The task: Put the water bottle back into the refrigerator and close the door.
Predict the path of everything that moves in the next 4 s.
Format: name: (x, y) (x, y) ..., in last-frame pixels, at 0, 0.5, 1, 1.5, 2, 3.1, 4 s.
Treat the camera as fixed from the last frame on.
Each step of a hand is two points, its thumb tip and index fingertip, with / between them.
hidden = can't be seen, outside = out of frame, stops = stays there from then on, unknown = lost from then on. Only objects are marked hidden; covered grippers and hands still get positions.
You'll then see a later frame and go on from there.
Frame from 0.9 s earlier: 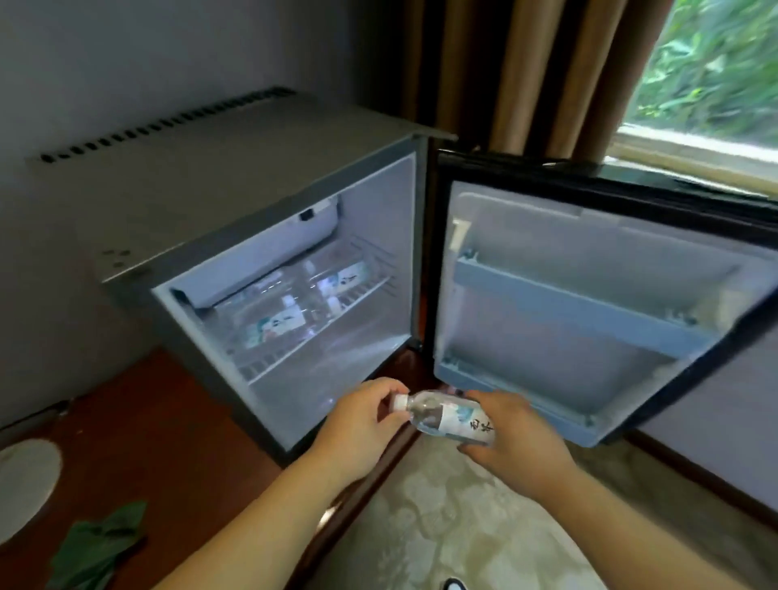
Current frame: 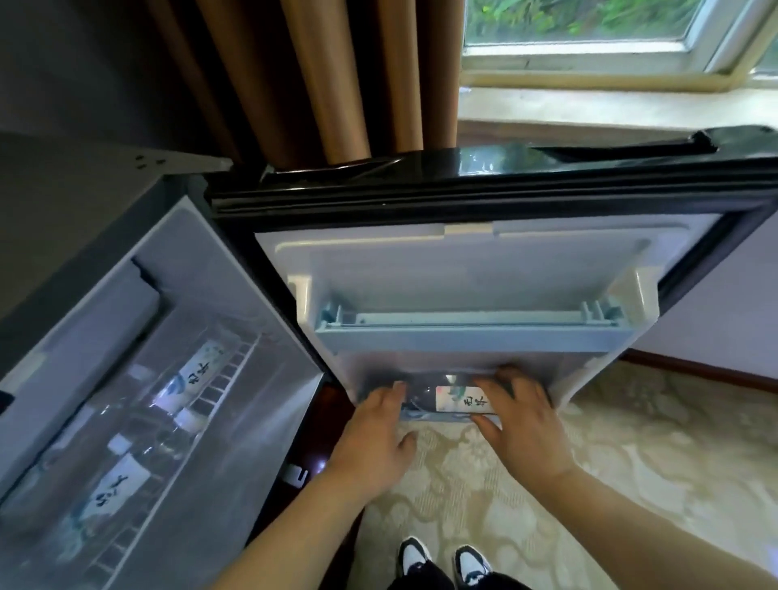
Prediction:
clear water bottle with white label: (452, 397) (458, 397) (611, 457) (611, 457) (611, 457) hidden hidden
mini refrigerator door: (474, 292) (474, 292) (474, 292) (567, 334) (614, 407) (211, 502) (200, 481)
left hand: (414, 428)/(401, 380) (418, 434)/(402, 375) (504, 452)/(473, 386) (734, 257)/(699, 136) outside/(704, 274) unknown
right hand: (481, 420)/(486, 384) (489, 415)/(496, 390) (580, 416)/(576, 390) (734, 277)/(775, 142) outside/(774, 236) outside outside

